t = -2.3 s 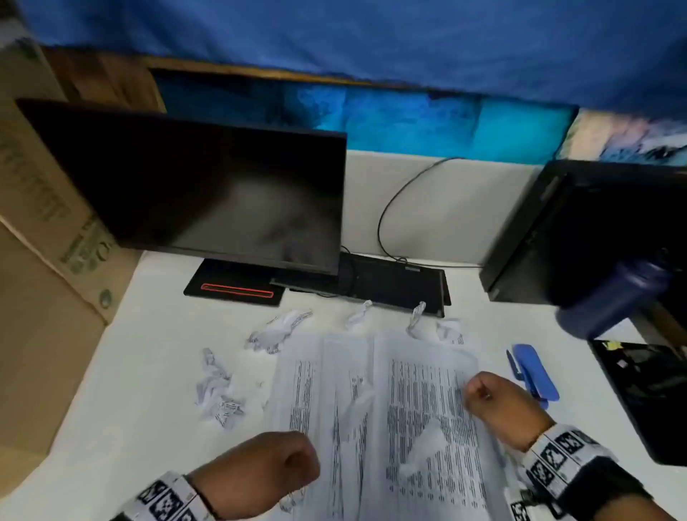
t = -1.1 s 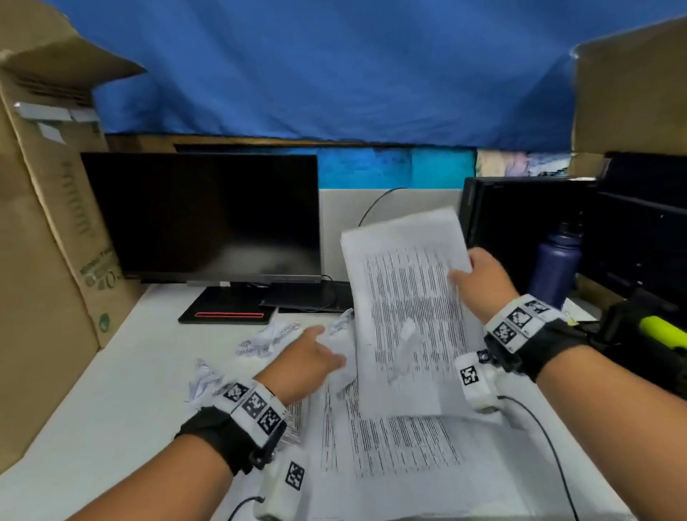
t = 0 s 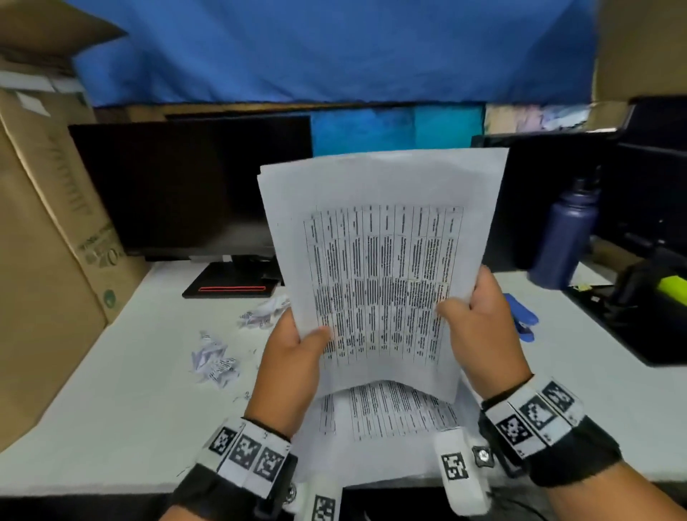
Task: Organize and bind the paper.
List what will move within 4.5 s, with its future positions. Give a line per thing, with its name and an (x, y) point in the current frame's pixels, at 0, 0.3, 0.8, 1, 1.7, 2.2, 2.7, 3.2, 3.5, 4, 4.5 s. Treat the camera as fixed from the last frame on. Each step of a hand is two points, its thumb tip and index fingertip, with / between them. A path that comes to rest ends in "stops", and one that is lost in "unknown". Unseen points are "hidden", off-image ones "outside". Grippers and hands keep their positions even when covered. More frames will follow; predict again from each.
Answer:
stack of printed paper sheets: (381, 274) (362, 297) (193, 285) (190, 293) (183, 304) (178, 306) (181, 295) (228, 261) (370, 272) (380, 314) (380, 323)
left hand: (323, 329)/(329, 302) (317, 336)/(322, 325) (208, 351)/(209, 344) (201, 356)/(200, 348) (192, 364)/(189, 353) (185, 364)/(179, 354) (187, 352)/(181, 339) (205, 310)/(203, 301) (273, 298)/(298, 284) (309, 335)/(307, 312) (326, 356)/(333, 340)
right hand: (441, 307)/(437, 273) (425, 302)/(421, 304) (412, 375)/(431, 366) (423, 366)/(437, 361) (389, 354)/(404, 356) (398, 351)/(403, 342) (423, 250)/(431, 231) (459, 237)/(461, 198) (411, 275)/(417, 250) (442, 320)/(440, 281) (417, 331)/(415, 315)

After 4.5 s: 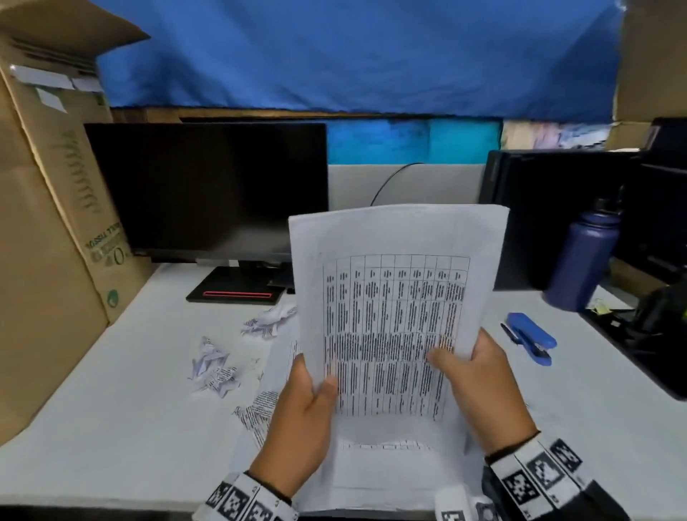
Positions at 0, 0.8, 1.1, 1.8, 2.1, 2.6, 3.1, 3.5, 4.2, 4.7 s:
stack of printed paper sheets: (393, 338) (501, 285) (504, 289) (520, 278) (529, 259) (486, 274) (361, 289) (389, 326) (449, 301) (486, 286)
left hand: (334, 372)/(342, 355) (367, 411)/(356, 405) (339, 409)/(338, 405) (309, 311)/(298, 308) (306, 288)/(299, 286) (279, 291)/(284, 275) (300, 333)/(300, 311) (316, 355)/(318, 336) (305, 384)/(300, 390) (307, 393)/(292, 386)
right hand: (432, 350)/(431, 332) (514, 322)/(525, 299) (520, 323)/(533, 300) (528, 316)/(546, 296) (540, 304)/(560, 281) (485, 293)/(491, 263) (463, 268)/(419, 279) (446, 345)/(445, 332) (462, 348)/(470, 332) (494, 334)/(505, 325)

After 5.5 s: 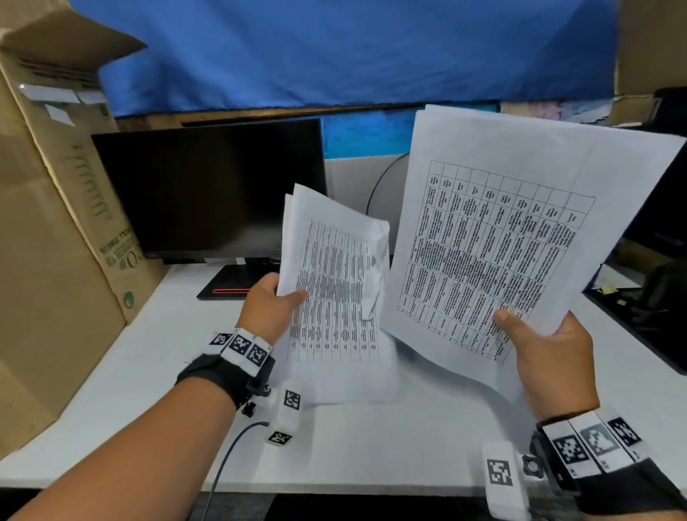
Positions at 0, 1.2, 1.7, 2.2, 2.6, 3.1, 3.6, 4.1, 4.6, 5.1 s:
stack of printed paper sheets: (499, 252) (507, 248) (492, 226) (401, 247) (376, 319) (368, 322) (368, 334) (371, 335) (369, 263) (369, 295)
left hand: (307, 289)/(299, 281) (314, 301)/(309, 289) (302, 276)/(302, 269) (301, 256)/(319, 255) (305, 389)/(310, 348) (308, 356)/(291, 307) (313, 350)/(235, 286) (305, 363)/(307, 339) (292, 332)/(301, 305) (302, 224)/(323, 156)
right hand: (499, 310)/(512, 295) (505, 314)/(519, 300) (493, 292)/(499, 267) (435, 280)/(455, 245) (440, 390)/(426, 357) (454, 337)/(461, 274) (451, 313)/(484, 234) (452, 326)/(442, 282) (442, 290)/(461, 239) (434, 253)/(440, 245)

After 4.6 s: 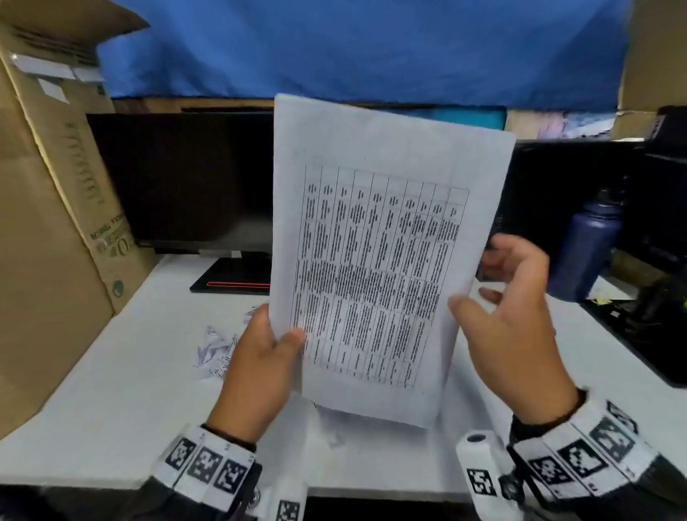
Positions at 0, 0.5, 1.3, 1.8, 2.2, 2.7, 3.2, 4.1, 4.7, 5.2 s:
stack of printed paper sheets: (378, 263) (385, 297) (390, 336) (385, 341) (336, 307) (326, 325) (344, 307) (367, 288) (355, 296) (345, 310)
blue stapler: (535, 327) (535, 327) (535, 327) (535, 327) (526, 314) (520, 305) (502, 168) (532, 109) (496, 140) (488, 134)
left hand: (297, 330)/(306, 303) (322, 220)/(348, 150) (309, 391)/(323, 359) (316, 413)/(328, 379) (300, 366)/(303, 348) (290, 372)/(287, 358) (279, 345)/(277, 315) (299, 299)/(300, 281) (288, 293)/(284, 289) (286, 298)/(285, 296)
right hand: (456, 295)/(479, 245) (454, 257)/(463, 250) (453, 386)/(443, 348) (444, 393)/(433, 363) (484, 268)/(467, 280) (521, 306)/(525, 319) (507, 147)/(486, 151) (511, 80)/(510, 98) (533, 112)/(482, 124) (517, 100)/(467, 134)

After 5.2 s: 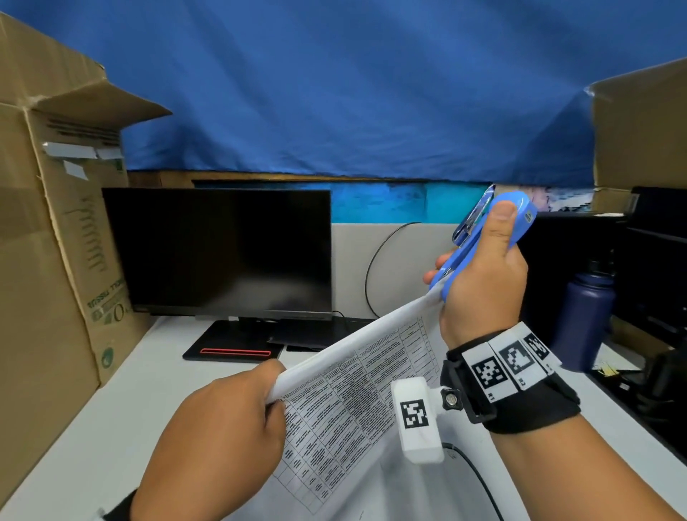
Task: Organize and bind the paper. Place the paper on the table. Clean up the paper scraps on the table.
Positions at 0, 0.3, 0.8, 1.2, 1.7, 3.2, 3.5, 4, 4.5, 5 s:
stack of printed paper sheets: (349, 403) (343, 395) (307, 384) (307, 404) (276, 387) (104, 464) (117, 459) (110, 454) (100, 450) (115, 445)
blue stapler: (485, 238) (467, 233) (491, 387) (516, 418) hidden (514, 402) stops
crumpled paper wad: (212, 440) (212, 440) (212, 440) (212, 440) (212, 440) (212, 440) (212, 440) (213, 422) (224, 428) (248, 420)
printed paper scrap: (245, 432) (245, 432) (245, 432) (245, 432) (245, 432) (245, 432) (245, 432) (248, 405) hidden hidden
left hand: (287, 389)/(286, 388) (282, 396)/(276, 394) (247, 430)/(246, 411) (250, 451)/(255, 426) (222, 441)/(231, 412) outside/(167, 477) (190, 501)/(179, 450) (141, 465)/(148, 435) (163, 453)/(172, 421) (185, 467)/(182, 409)
right hand: (507, 204)/(463, 228) (478, 198)/(447, 223) (484, 384)/(490, 394) (512, 410)/(516, 412) (399, 341)/(409, 350) outside/(380, 496) (350, 467)/(347, 448) (219, 471)/(195, 463) (237, 474)/(215, 447) (254, 440)/(232, 443)

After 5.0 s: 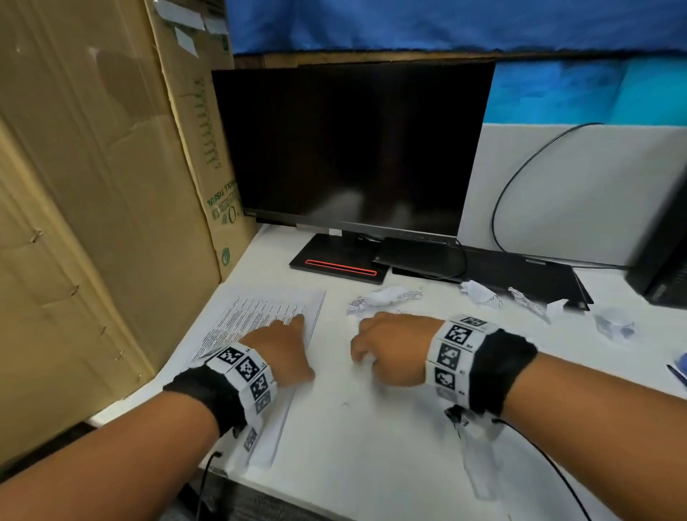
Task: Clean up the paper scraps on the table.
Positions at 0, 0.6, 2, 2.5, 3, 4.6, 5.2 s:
stack of printed paper sheets: (252, 344) (235, 342) (263, 372) stops
long crumpled paper scrap: (383, 300) (383, 300) (387, 252) (551, 332) (608, 433) hidden hidden
twisted paper scrap: (539, 305) (539, 305) (542, 283) (534, 362) (580, 426) hidden hidden
crumpled paper wad: (364, 339) (391, 336) stops
left hand: (305, 371)/(298, 315) (267, 351)/(262, 289) (366, 267)/(371, 275) (539, 357)/(559, 381) (571, 361)/(581, 352) (376, 417)/(364, 419) (461, 452)/(499, 436)
right hand: (378, 362)/(353, 360) (311, 376)/(293, 348) (540, 275)/(532, 262) (576, 303)/(570, 306) (623, 370)/(596, 354) outside outside

